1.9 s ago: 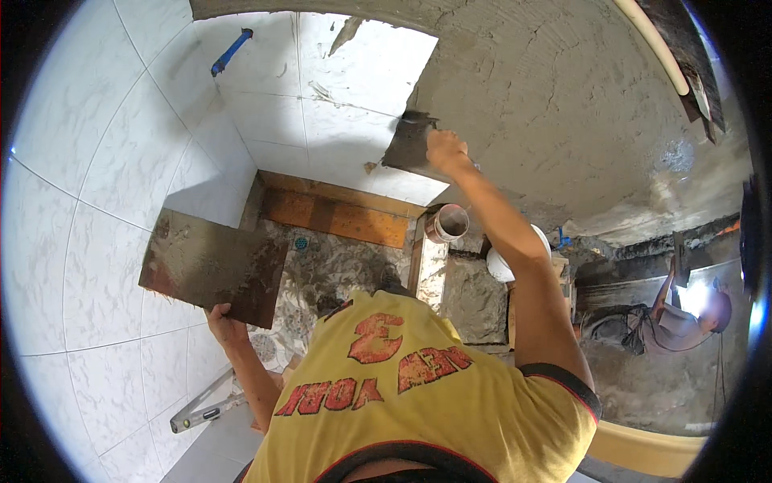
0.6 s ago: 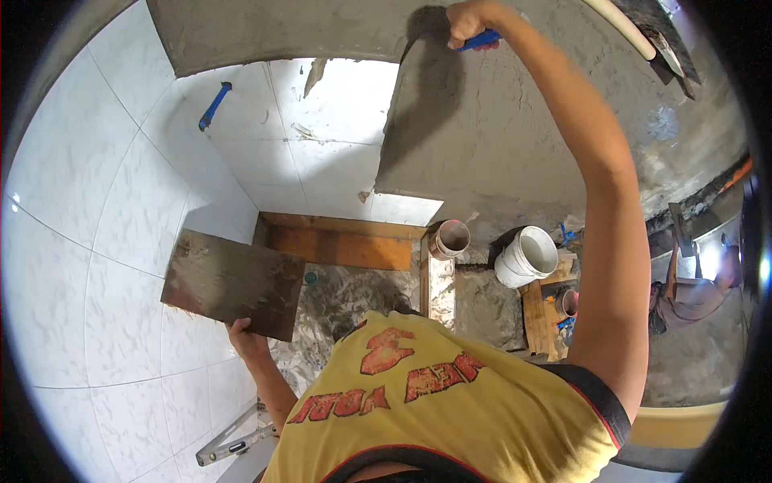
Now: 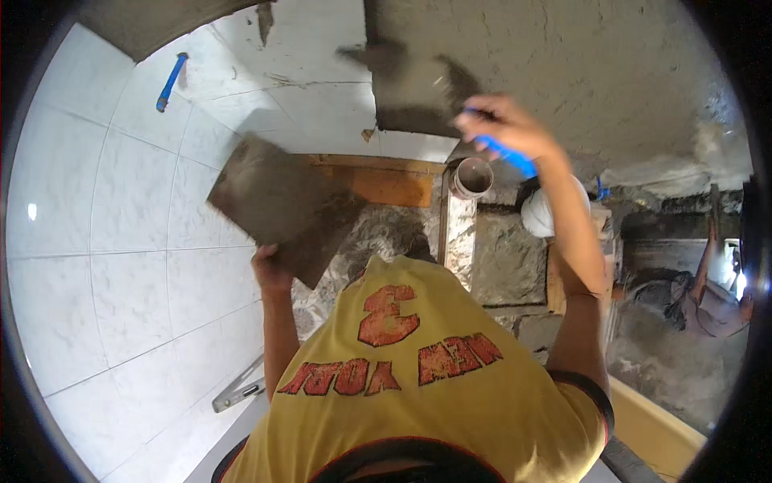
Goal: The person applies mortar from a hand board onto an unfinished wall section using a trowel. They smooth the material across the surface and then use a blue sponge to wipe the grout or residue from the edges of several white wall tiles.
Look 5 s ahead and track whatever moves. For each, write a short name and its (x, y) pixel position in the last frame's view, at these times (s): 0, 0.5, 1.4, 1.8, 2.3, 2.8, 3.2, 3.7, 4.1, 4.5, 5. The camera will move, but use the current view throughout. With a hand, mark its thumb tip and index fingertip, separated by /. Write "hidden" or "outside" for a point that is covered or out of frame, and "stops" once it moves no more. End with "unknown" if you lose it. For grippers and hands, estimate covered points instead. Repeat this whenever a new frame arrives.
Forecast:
rectangular mortar board: (286, 208) (296, 198) (222, 208) (218, 211) (219, 213) (233, 202) (246, 188) (304, 176) (278, 190) (248, 213) (237, 215)
blue-handled trowel: (468, 116) (419, 200) (352, 137) (343, 128) (325, 102) (301, 59) (261, 42) (370, 163) (433, 165) (410, 160) (402, 169)
left hand: (272, 249)/(276, 222) (268, 230)/(278, 206) (198, 235)/(214, 220) (197, 237)/(212, 222) (198, 241)/(213, 222) (211, 228)/(225, 209) (223, 217)/(235, 192) (261, 210)/(272, 179) (253, 238)/(258, 210) (229, 257)/(228, 233) (216, 255)/(219, 230)
right hand: (460, 111)/(462, 117) (419, 186)/(421, 202) (351, 127)/(348, 128) (340, 118)/(337, 119) (311, 88)/(311, 93) (281, 44)/(286, 50) (238, 56)/(250, 48) (384, 177)/(375, 150) (429, 183)/(437, 167) (405, 177)/(415, 167) (392, 178)/(405, 178)

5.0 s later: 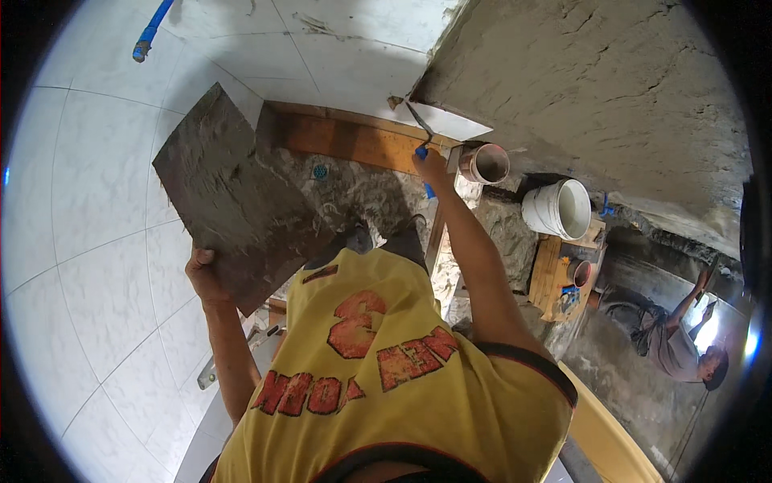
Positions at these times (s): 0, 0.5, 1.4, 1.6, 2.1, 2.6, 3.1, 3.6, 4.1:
rectangular mortar board: (236, 197) (245, 200) (257, 199) (250, 199) (249, 199) (255, 194) (270, 177) (269, 183) (253, 200)
blue-handled trowel: (425, 145) (423, 146) (428, 140) (431, 139) (427, 135) (433, 131) (444, 119) (445, 122) (439, 117)
left hand: (212, 253)/(211, 215) (217, 254)/(217, 216) (226, 254)/(228, 212) (223, 254)/(223, 213) (222, 251)/(222, 212) (225, 246)/(230, 203) (237, 223)/(247, 181) (239, 232)/(243, 186) (227, 248)/(232, 205)
right hand: (413, 154)/(425, 155) (414, 149)/(415, 157) (423, 156)/(436, 151) (424, 155)/(438, 149) (421, 151)/(431, 147) (426, 143)/(437, 141) (438, 138)/(452, 135) (441, 140)/(452, 134) (432, 130)/(446, 127)

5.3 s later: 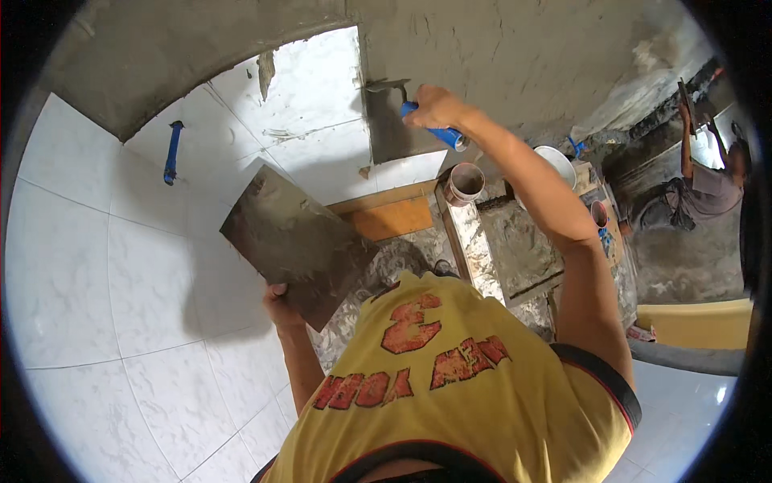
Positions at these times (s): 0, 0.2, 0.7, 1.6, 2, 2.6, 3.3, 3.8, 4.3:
rectangular mortar board: (297, 245) (297, 242) (313, 232) (392, 194) (376, 147) (439, 130) (452, 152) (446, 149) (470, 149)
blue-handled trowel: (405, 101) (410, 78) (426, 11) (502, 154) (518, 166) (524, 117) (492, 92) (507, 101) (509, 70)
left hand: (282, 286)/(281, 254) (285, 285)/(285, 252) (298, 275)/(298, 241) (381, 237)/(371, 207) (416, 205)/(394, 180) (440, 171)/(417, 137) (410, 174)/(402, 129) (409, 179)/(397, 138) (422, 168)/(420, 134)
right hand: (409, 118)/(425, 110) (416, 94)/(432, 91) (427, 21)/(453, 33) (506, 143)/(516, 157) (522, 178)/(518, 167) (531, 131)/(528, 111) (513, 93)/(499, 74) (524, 110)/(510, 88) (526, 66)/(516, 44)

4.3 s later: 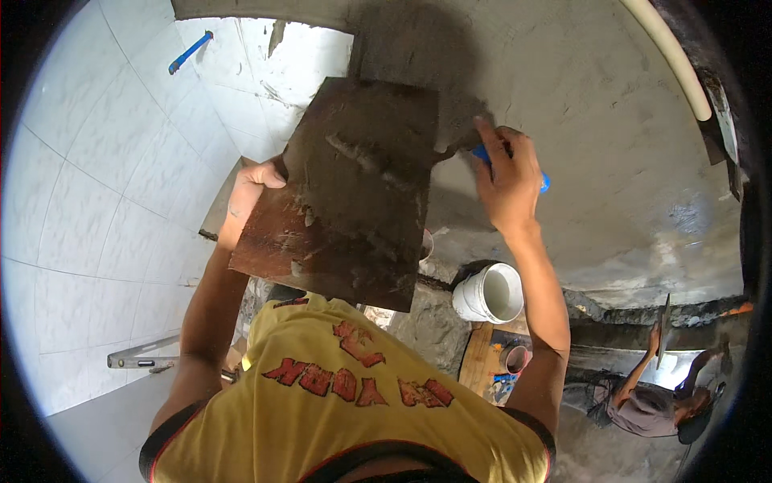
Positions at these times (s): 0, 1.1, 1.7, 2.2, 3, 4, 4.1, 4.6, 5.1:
rectangular mortar board: (347, 193) (250, 132) (245, 118) (240, 146) (246, 160) (187, 131) (181, 124) (209, 133) (224, 140)
blue-handled trowel: (458, 147) (408, 191) (376, 116) (325, 200) (316, 190) (337, 205) (330, 206) (253, 184) (292, 158)
left hand: (281, 178)/(311, 151) (200, 177)/(216, 131) (197, 178)/(211, 126) (205, 175)/(220, 138) (241, 209)/(241, 176) (227, 186)/(218, 153) (228, 185)/(217, 152) (233, 181)/(234, 169) (216, 196)/(213, 182)
right hand: (487, 156)/(485, 124) (396, 195)/(394, 196) (364, 140)/(391, 127) (321, 216)/(339, 204) (306, 208)/(323, 207) (337, 229)/(347, 198) (332, 233)/(342, 201) (263, 220)/(270, 194) (284, 201)/(290, 179)

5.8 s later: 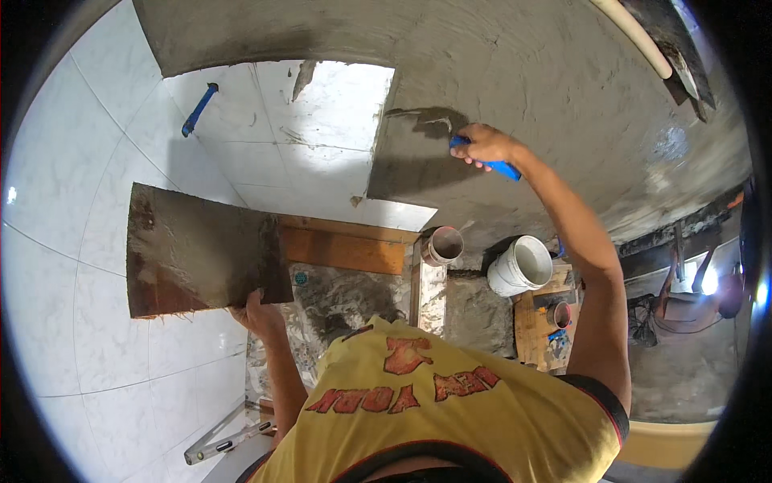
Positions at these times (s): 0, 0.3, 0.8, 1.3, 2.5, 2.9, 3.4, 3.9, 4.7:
rectangular mortar board: (205, 254) (205, 258) (204, 260) (215, 258) (215, 268) (216, 266) (219, 266) (223, 264) (415, 247)
blue-handled trowel: (451, 135) (443, 102) (441, 66) (489, 91) (457, 110) (442, 116) (461, 84) (474, 58) (469, 261)
left hand: (256, 287)/(237, 277) (255, 298)/(238, 288) (256, 303)/(239, 292) (256, 296)/(236, 283) (252, 303)/(232, 285) (247, 302)/(233, 286) (248, 298)/(228, 277) (251, 297)/(232, 280) (356, 249)/(360, 254)
right hand: (456, 151)/(463, 152) (442, 104)/(455, 103) (446, 69)/(464, 65) (496, 102)/(502, 93) (467, 125)/(466, 101) (453, 132)/(457, 117) (473, 108)/(476, 93) (492, 85)/(498, 77) (481, 266)/(465, 282)

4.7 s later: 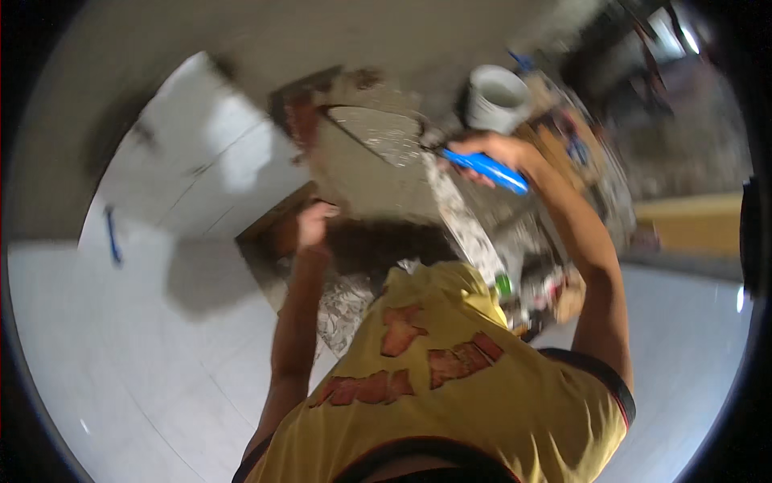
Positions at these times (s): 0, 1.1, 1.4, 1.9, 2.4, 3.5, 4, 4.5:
rectangular mortar board: (368, 169) (478, 197) (463, 195) (435, 196) (439, 188) stops
blue-handled trowel: (432, 147) (520, 202) (526, 179) (508, 187) (491, 197) (489, 207) (489, 207) hidden
blue sponge: hidden hidden hidden hidden hidden hidden (409, 163) (223, 228)
left hand: (328, 205)/(334, 207) (476, 185)/(467, 184) (458, 188)/(451, 187) (425, 186)/(418, 179) (411, 139)/(409, 130) (436, 129)/(430, 137) (408, 154)/(399, 149) (226, 228)/(207, 222)
right hand: (449, 143)/(446, 168) (493, 253)/(500, 245) (503, 215)/(508, 216) (492, 228)/(495, 232) (481, 230)/(485, 238) (508, 295)/(506, 301) (462, 211)/(460, 214) (421, 211)/(424, 203)

